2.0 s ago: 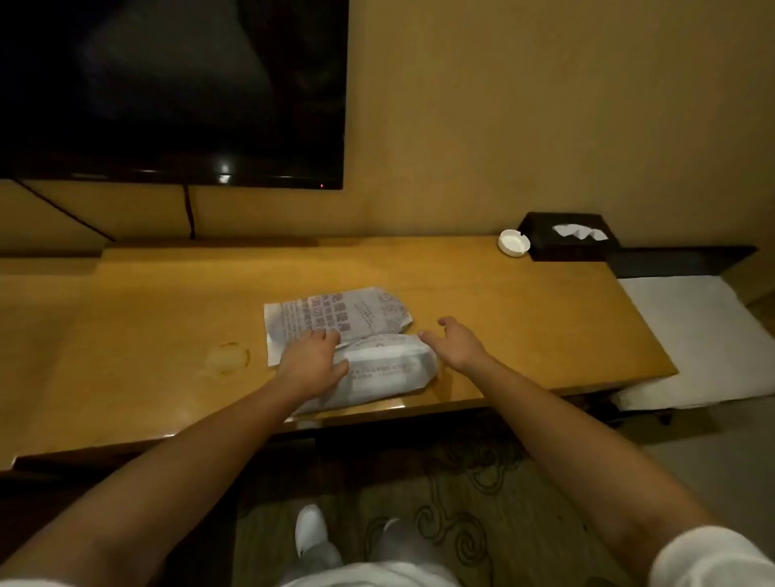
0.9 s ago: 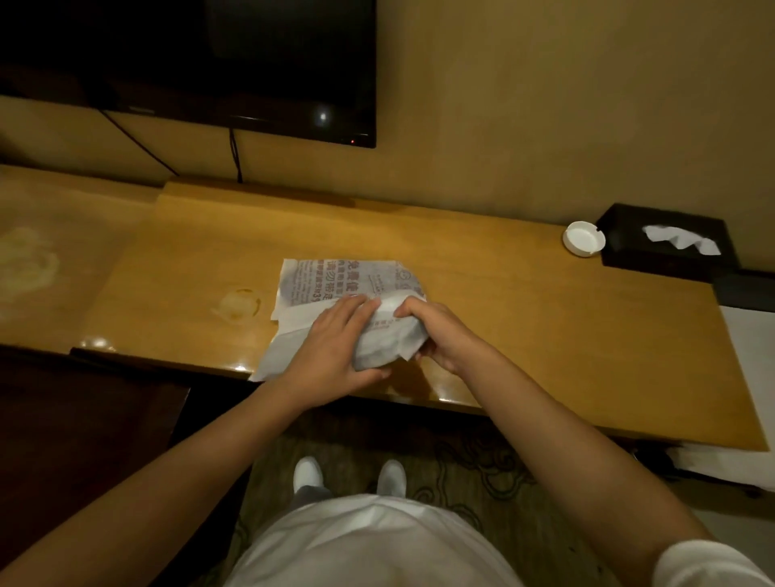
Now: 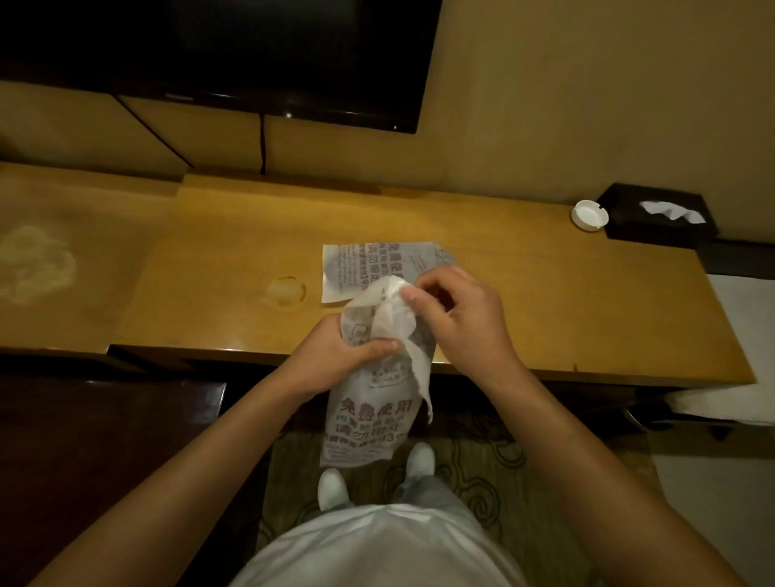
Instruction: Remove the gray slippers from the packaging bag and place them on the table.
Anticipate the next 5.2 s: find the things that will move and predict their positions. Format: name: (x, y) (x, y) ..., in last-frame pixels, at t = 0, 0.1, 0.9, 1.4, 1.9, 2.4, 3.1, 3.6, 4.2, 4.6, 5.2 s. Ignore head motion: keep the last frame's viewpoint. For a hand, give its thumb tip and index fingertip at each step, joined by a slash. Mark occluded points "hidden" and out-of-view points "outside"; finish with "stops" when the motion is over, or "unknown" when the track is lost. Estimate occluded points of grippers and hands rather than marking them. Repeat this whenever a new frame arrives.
white printed slipper bag: (378, 375) (375, 374) (386, 341) (388, 347) (393, 343) (389, 369) (372, 375) (378, 363) (370, 355) (367, 350) (362, 322)
pair of gray slippers: hidden hidden (412, 296) (423, 295) (426, 296) (429, 297) (429, 315) (470, 283) (446, 252) (482, 249) (546, 301)
left hand: (396, 341)/(401, 320) (388, 343)/(395, 327) (394, 321)/(397, 303) (405, 319)/(406, 304) (421, 303)/(420, 290) (426, 325)/(433, 310) (423, 328)/(412, 274) (410, 337)/(412, 313) (396, 309)/(397, 294) (404, 316)/(402, 302) (377, 274)/(378, 252)
right hand: (406, 289)/(413, 293) (426, 267)/(425, 288) (483, 285)/(489, 284) (473, 273)/(466, 249) (438, 254)/(421, 251) (404, 307)/(406, 300) (414, 310)/(412, 305) (467, 245)/(457, 258) (441, 273)/(435, 266) (495, 243)/(488, 241) (557, 265)/(561, 266)

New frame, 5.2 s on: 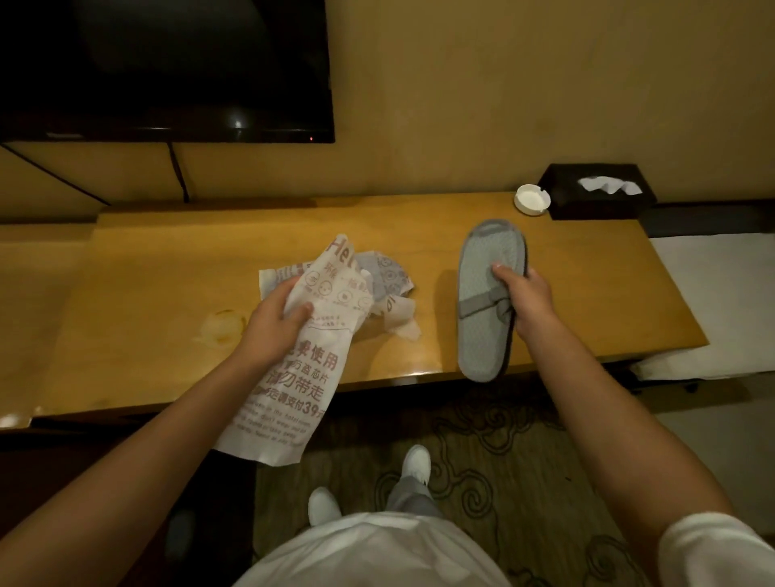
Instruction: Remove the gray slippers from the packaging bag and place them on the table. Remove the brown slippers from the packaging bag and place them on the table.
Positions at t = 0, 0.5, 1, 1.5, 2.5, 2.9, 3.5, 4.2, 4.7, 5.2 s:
white printed slipper bag: (303, 351) (327, 348) (344, 337) (338, 338) (138, 325) stops
white printed slipper bag: (380, 274) (380, 274) (380, 274) (380, 274) (339, 283) (353, 280) (366, 287) (324, 334) (326, 335) (342, 335)
pair of gray slippers: (489, 300) (483, 317) (453, 388) stops
left hand: (306, 301)/(306, 277) (330, 302)/(331, 277) (334, 284)/(346, 292) (306, 325)/(303, 313) (351, 313)/(342, 269) (349, 318)/(344, 262) (323, 322)/(328, 310) (300, 363)/(314, 341) (306, 356)/(324, 336) (318, 357)/(335, 345)
right hand: (494, 262)/(500, 261) (485, 296)/(505, 286) (383, 288)/(387, 287) (348, 295)/(359, 257) (392, 344)/(402, 327) (431, 346)/(431, 339) (417, 281)/(412, 267) (412, 271)/(432, 243) (377, 271)/(365, 261) (367, 258)/(372, 258)

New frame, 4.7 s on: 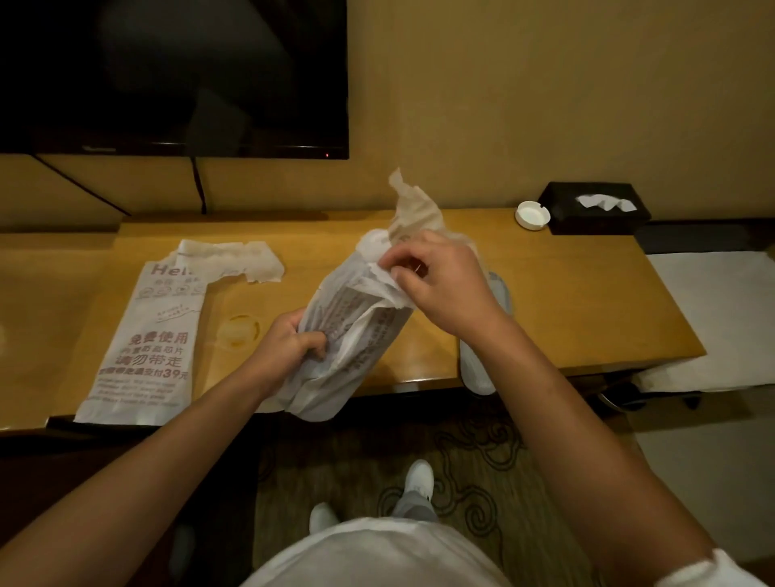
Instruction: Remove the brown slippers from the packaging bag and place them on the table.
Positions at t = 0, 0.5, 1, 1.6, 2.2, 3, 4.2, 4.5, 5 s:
white printed slipper bag: (349, 327) (360, 329) (356, 328) (360, 327) (364, 343) (265, 290) (173, 322) stops
pair of brown slippers: hidden hidden (412, 293) (424, 285) (388, 321) (452, 235) (380, 305) (388, 323) (381, 332)
left hand: (323, 354)/(341, 334) (335, 355)/(351, 343) (334, 347)/(354, 332) (326, 353)/(334, 340) (351, 352)/(364, 325) (244, 275)/(252, 279) (373, 291)/(380, 299) (384, 305)/(376, 300) (375, 309)/(368, 311)
right hand: (394, 271)/(383, 262) (385, 259)/(389, 259) (408, 256)/(397, 252) (423, 256)/(418, 252) (401, 306)/(398, 296) (518, 224)/(515, 223) (430, 321)/(423, 319) (402, 370)/(397, 357) (486, 352)/(490, 356)

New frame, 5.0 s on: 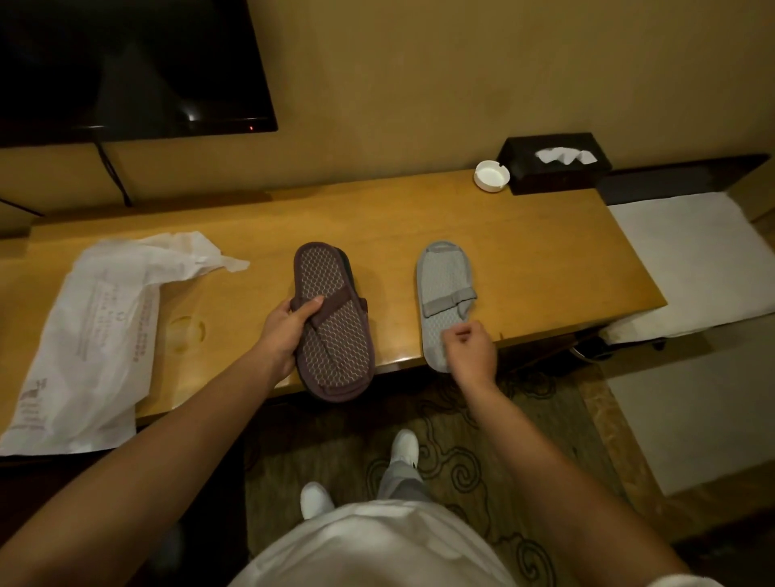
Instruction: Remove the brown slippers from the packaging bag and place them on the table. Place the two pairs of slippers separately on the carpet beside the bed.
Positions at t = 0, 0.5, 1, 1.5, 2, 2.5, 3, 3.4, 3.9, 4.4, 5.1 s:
pair of gray slippers: (446, 303) (445, 303) (436, 295) (426, 294) (357, 319) (266, 357) outside outside hidden hidden hidden
pair of brown slippers: (333, 321) (323, 318) (314, 323) (292, 314) (235, 338) (140, 446) outside outside hidden hidden hidden
left hand: (323, 298)/(318, 300) (312, 296)/(308, 300) (305, 302)/(300, 301) (281, 294)/(284, 291) (219, 319)/(223, 311) (93, 441)/(50, 427) outside unknown
right hand: (445, 330)/(450, 333) (439, 333)/(455, 347) (431, 313)/(431, 312) (453, 285)/(433, 285) (369, 323)/(366, 299) (276, 354)/(264, 338) outside outside unknown

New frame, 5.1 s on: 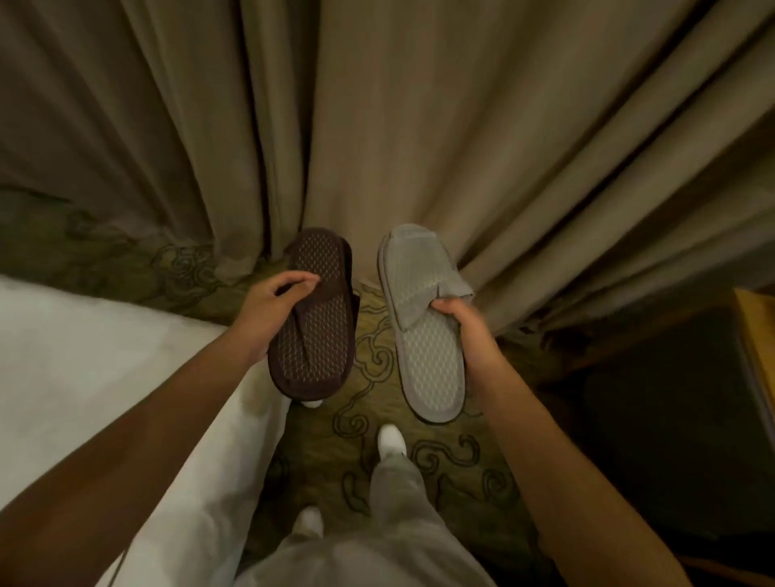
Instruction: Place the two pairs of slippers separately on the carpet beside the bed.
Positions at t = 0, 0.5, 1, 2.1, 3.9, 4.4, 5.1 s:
pair of gray slippers: (424, 320) (313, 203) (216, 157) (13, 147) outside outside (68, 226)
pair of brown slippers: (315, 315) (241, 234) (142, 202) (47, 189) (12, 176) (35, 198) (138, 255)
left hand: (311, 282)/(319, 278) (226, 211)/(229, 203) (119, 186)/(119, 176) outside/(53, 177) outside outside/(26, 185) (119, 246)/(128, 250)
right hand: (428, 304)/(422, 295) (305, 181)/(311, 164) (203, 135)/(197, 122) outside outside outside (57, 205)/(67, 214)

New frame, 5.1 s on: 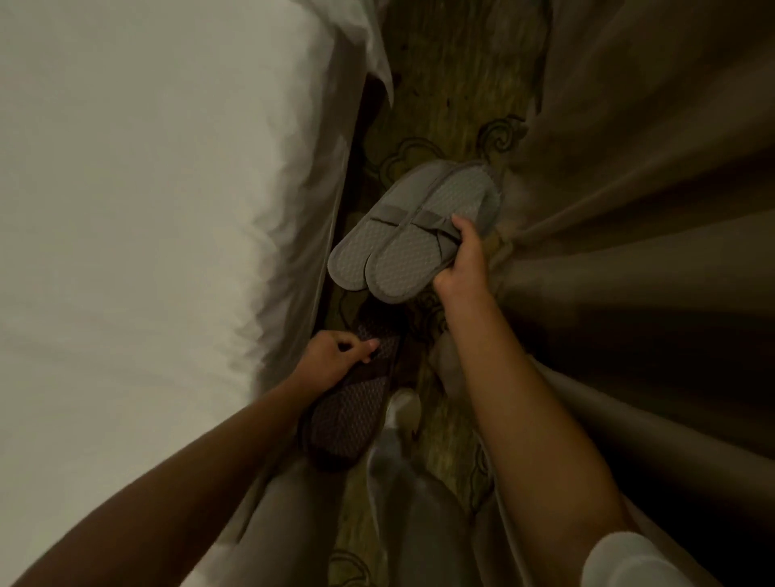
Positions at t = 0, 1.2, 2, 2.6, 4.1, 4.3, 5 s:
pair of gray slippers: (418, 230) (382, 294) (386, 295) hidden hidden hidden hidden
pair of brown slippers: (354, 393) (347, 384) (332, 399) outside hidden hidden hidden
left hand: (376, 343)/(366, 367) (354, 354)/(352, 368) (333, 344)/(334, 371) unknown
right hand: (445, 218)/(441, 221) (393, 307)/(391, 310) (375, 337)/(379, 346) outside/(22, 571) unknown

